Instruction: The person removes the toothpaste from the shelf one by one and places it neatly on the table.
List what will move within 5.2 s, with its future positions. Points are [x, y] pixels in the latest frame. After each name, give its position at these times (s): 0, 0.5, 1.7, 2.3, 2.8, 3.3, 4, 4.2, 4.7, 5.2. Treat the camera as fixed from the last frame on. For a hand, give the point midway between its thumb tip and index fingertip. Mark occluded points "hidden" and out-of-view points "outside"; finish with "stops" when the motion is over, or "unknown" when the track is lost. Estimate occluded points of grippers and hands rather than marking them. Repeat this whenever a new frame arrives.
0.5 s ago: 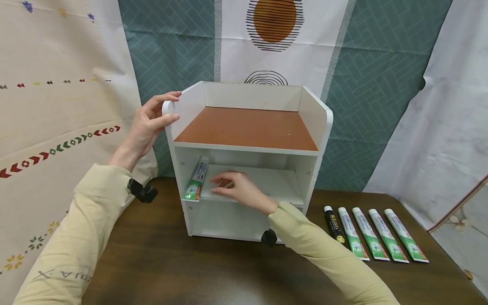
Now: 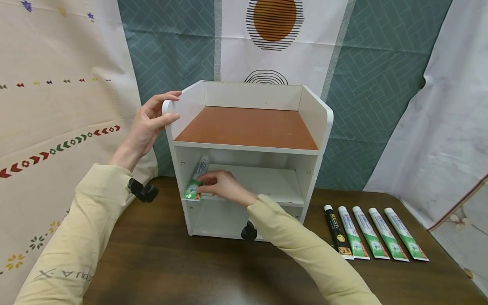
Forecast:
green and white toothpaste tube: [197, 178] [195, 178] [223, 194] [240, 218] [277, 225] [311, 226] [352, 228] [362, 228] [369, 228] [382, 228]
right hand: [193, 187] [187, 187] [225, 204] [252, 226] [288, 230] [322, 230] [366, 233] [375, 233] [375, 236] [383, 235]

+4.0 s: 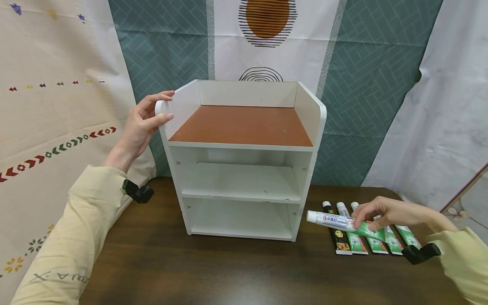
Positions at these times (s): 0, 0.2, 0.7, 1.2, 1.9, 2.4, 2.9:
green and white toothpaste tube: [345, 225] [356, 225] [363, 224] [377, 224] [414, 228] [423, 227] [421, 228]
right hand: [361, 228] [370, 229] [371, 232] [380, 230] [415, 235] [421, 235] unknown

